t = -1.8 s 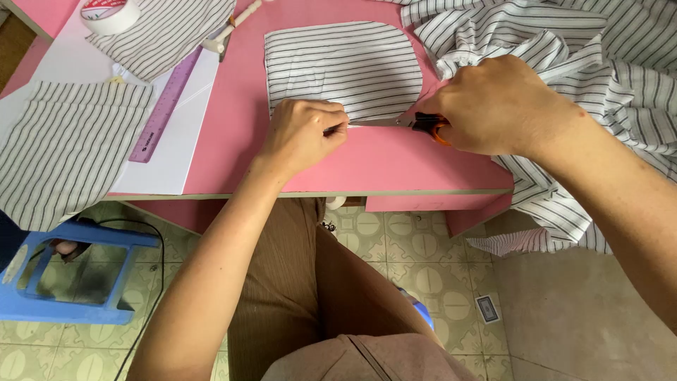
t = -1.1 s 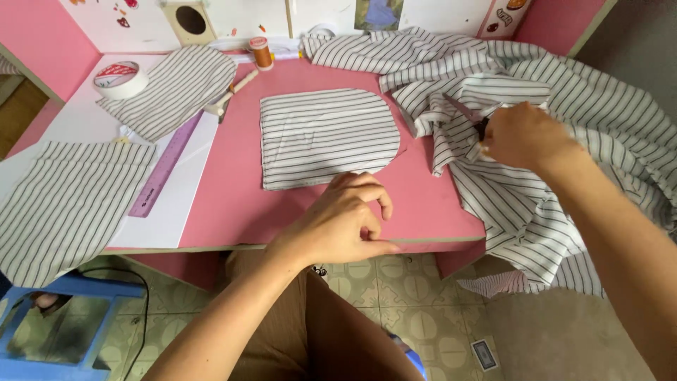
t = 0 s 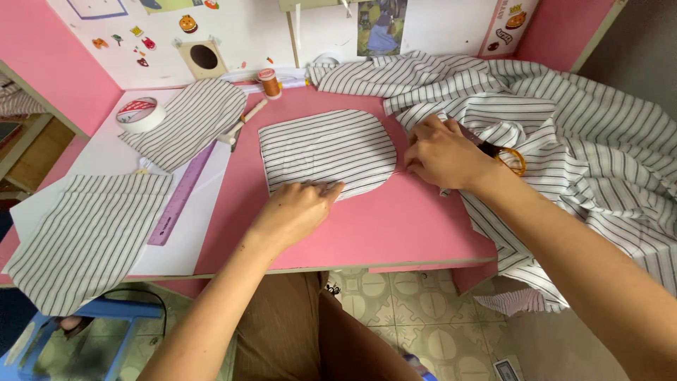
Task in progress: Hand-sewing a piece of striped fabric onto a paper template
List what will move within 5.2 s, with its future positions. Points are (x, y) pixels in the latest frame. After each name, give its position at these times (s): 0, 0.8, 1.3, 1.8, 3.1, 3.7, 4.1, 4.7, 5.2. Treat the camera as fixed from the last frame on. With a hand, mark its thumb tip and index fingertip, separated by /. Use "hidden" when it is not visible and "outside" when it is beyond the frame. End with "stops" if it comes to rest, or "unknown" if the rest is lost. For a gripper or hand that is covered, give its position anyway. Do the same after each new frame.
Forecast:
striped fabric piece on paper template: (327, 155) (327, 155) (327, 155) (327, 155) (347, 203) (349, 191) stops
sewing needle with thread: (405, 169) (396, 60) (424, 66) (457, 64) (341, 122) (334, 130) stops
left hand: (316, 203)/(337, 186) (404, 178)/(412, 148) (354, 204)/(367, 200) (287, 190)/(323, 174) (323, 149)/(323, 144) (325, 137)/(326, 131) (324, 137)/(325, 131) (324, 136)/(324, 130) (321, 133)/(323, 124)
right hand: (414, 173)/(410, 169) (390, 84)/(394, 76) (422, 92)/(424, 85) (453, 63)/(456, 76) (343, 124)/(340, 123) (341, 135)/(342, 137) stops

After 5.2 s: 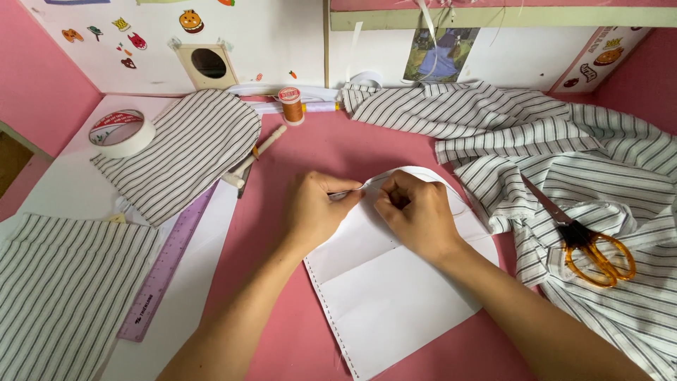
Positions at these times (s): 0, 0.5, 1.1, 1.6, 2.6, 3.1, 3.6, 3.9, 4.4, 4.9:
striped fabric piece on paper template: (396, 270) (389, 249) (384, 235) (391, 240) (386, 243) (398, 269) (410, 275) (386, 234) (354, 234) (366, 230)
sewing needle with thread: (374, 194) (378, 179) (398, 170) (396, 181) (390, 186) (391, 190) (387, 179) (565, 114) outside (541, 179)
left hand: (360, 193)/(364, 181) (351, 181)/(368, 180) (375, 189)/(376, 191) (375, 190)/(376, 194) (374, 190)/(379, 193) (371, 192)/(379, 194) (370, 185)/(353, 208) (331, 176)/(305, 193) (307, 158)/(315, 165) (342, 315)/(353, 328)
right hand: (385, 196)/(385, 201) (383, 188)/(383, 190) (412, 163)/(413, 162) (403, 172)/(401, 172) (395, 178)/(391, 182) (398, 168)/(389, 171) (390, 188)/(389, 193) (543, 114)/(547, 124) outside (528, 184)/(544, 180)

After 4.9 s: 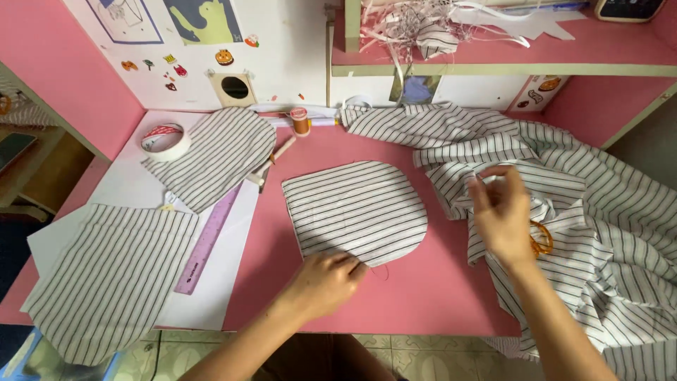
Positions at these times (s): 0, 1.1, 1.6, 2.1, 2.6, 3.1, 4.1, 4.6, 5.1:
striped fabric piece on paper template: (357, 212) (352, 216) (352, 216) (352, 216) (352, 216) (352, 216) (366, 222) (382, 234) (381, 235)
left hand: (339, 271)/(347, 278) (369, 213)/(389, 193) (380, 212)/(385, 184) (405, 254)/(409, 239) (386, 190)/(389, 158) (377, 234)/(379, 191) (349, 180)/(342, 174) (354, 172)/(356, 171) (353, 174)/(354, 167)
right hand: (470, 180)/(480, 177) (384, 259)/(394, 219) (382, 262)/(413, 207) (390, 262)/(415, 207) (378, 257)/(390, 216) (381, 260)/(391, 218) (416, 244)/(413, 203) (375, 176)/(372, 160) (376, 172)/(377, 169)

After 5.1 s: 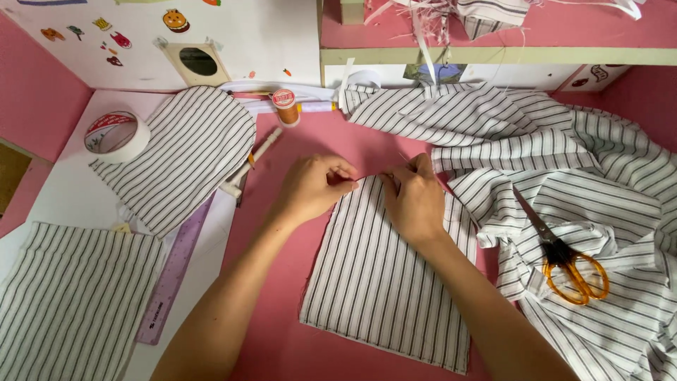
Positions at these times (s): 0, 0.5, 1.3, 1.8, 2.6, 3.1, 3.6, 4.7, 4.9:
sewing needle with thread: hidden (399, 160) (400, 161) (400, 162) (400, 161) hidden hidden (438, 153) (440, 151)
left hand: (353, 187)/(355, 176) (361, 186)/(370, 171) (365, 188)/(368, 183) (361, 188)/(352, 189) (346, 228)/(337, 209) (347, 202)/(328, 205) (370, 235)/(331, 159) (397, 278)/(407, 226) (384, 227)/(386, 174)
right hand: (384, 180)/(385, 176) (386, 182)/(389, 177) (393, 181)/(392, 179) (374, 194)/(370, 183) (379, 186)/(377, 181) (379, 185)/(381, 178) (378, 185)/(380, 179) (432, 164)/(433, 156) (438, 160)/(438, 154)

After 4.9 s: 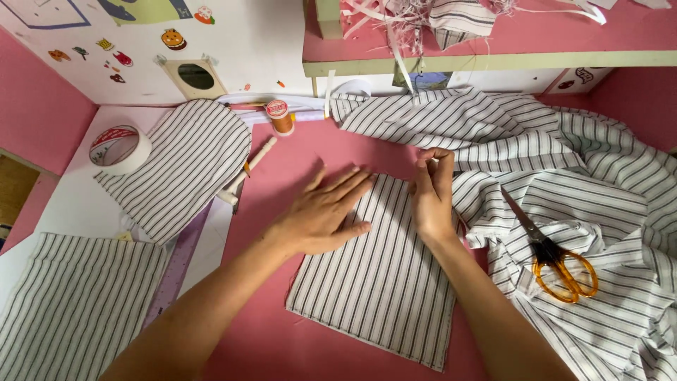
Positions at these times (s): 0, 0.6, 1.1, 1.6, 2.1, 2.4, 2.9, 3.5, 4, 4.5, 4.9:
striped fabric piece on paper template: (374, 271) (374, 271) (374, 271) (374, 271) (374, 271) (376, 270) (357, 255) (286, 249) (391, 326) (380, 312) (386, 296)
sewing needle with thread: (426, 155) (455, 160) (465, 161) (454, 161) (443, 161) (517, 156) outside outside hidden hidden hidden
left hand: (373, 229)/(375, 178) (397, 221)/(392, 177) (412, 219)/(403, 171) (342, 195)/(338, 153) (331, 266)/(314, 217) (344, 284)/(298, 223) (325, 274)/(296, 228) (235, 261)/(236, 243) (348, 304)/(365, 261) (383, 267)/(388, 242) (366, 220)/(369, 205)
right hand: (425, 163)/(424, 157) (455, 157)/(455, 155) (460, 167)/(467, 158) (452, 163)/(454, 159) (433, 179)/(442, 162) (509, 175)/(532, 156) outside outside (507, 201)/(491, 196) (464, 216)/(455, 191) (486, 208)/(483, 195)

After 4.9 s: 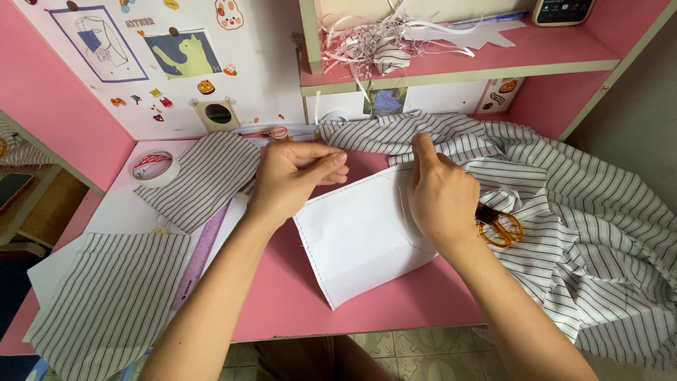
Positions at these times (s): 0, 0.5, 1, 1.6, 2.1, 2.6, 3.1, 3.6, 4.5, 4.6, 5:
striped fabric piece on paper template: (366, 233) (379, 231) (372, 181) (348, 220) stops
orange-handled scissors: (487, 215) (487, 215) (487, 215) (487, 215) (486, 215) (487, 215) (384, 259) (365, 275) (397, 245) (426, 226) (502, 211)
large crumpled striped cloth: (534, 210) (534, 210) (534, 210) (534, 210) (534, 210) (534, 210) (503, 203) (501, 205) (513, 205) (520, 203) (535, 203)
left hand: (344, 158)/(346, 153) (286, 139)/(289, 141) (294, 133)/(304, 136) (312, 248)/(312, 241) (297, 271)/(302, 276) (297, 283)/(300, 277) (283, 269)/(286, 263) (290, 259)/(292, 252) (268, 235)/(270, 229) (272, 227)/(274, 220) (348, 150)/(349, 146)
right hand: (418, 157)/(417, 152) (432, 144)/(431, 143) (452, 167)/(446, 163) (426, 282)/(403, 251) (478, 223)/(483, 201) (492, 228)/(498, 224) (400, 272)/(387, 248) (379, 283)/(365, 268) (404, 274)/(392, 234) (432, 252)/(426, 213) (494, 228)/(502, 180)

